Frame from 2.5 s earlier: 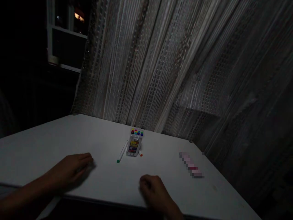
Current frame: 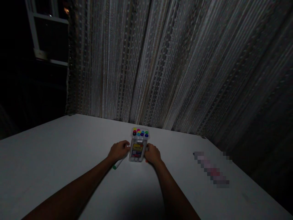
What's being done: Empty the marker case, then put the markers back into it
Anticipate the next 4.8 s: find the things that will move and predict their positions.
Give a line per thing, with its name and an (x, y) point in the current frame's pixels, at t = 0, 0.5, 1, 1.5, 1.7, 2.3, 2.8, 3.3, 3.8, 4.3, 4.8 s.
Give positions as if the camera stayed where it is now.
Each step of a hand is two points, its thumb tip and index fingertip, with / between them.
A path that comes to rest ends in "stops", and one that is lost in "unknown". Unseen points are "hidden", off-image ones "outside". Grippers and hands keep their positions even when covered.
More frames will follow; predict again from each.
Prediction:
white marker with orange cap: (146, 158) (146, 158) (146, 158) (146, 158) (146, 158) (154, 141) (162, 122) (143, 121) (143, 121) (141, 125) (140, 129)
left hand: (128, 146)/(129, 145) (117, 169)/(120, 164) (131, 144)/(130, 139) (130, 146)/(130, 142) (131, 144)/(130, 143) (130, 144)/(130, 143) (130, 135)/(134, 136) (138, 145)/(138, 137) stops
right hand: (144, 150)/(145, 147) (144, 150)/(145, 148) (144, 149)/(145, 147) (144, 149)/(145, 147) (144, 149)/(145, 147) (144, 150)/(145, 148) (160, 120)/(159, 127) (141, 121)/(142, 126) (143, 115)/(143, 113) (140, 123)/(140, 123) (141, 126)/(140, 130)

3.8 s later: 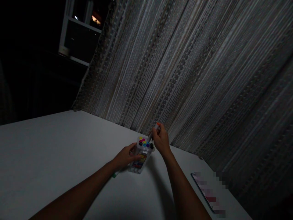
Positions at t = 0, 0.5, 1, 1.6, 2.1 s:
white marker with orange cap: (152, 133) (148, 137) (146, 140) stops
left hand: (142, 155)/(141, 147) (142, 155)/(141, 147) (142, 156)/(142, 147) (140, 162)/(140, 150) (129, 162)/(132, 153)
right hand: (153, 128)/(152, 125) (147, 134)/(147, 134) (147, 138)/(146, 141) (148, 149)/(140, 155) (149, 149)/(141, 156)

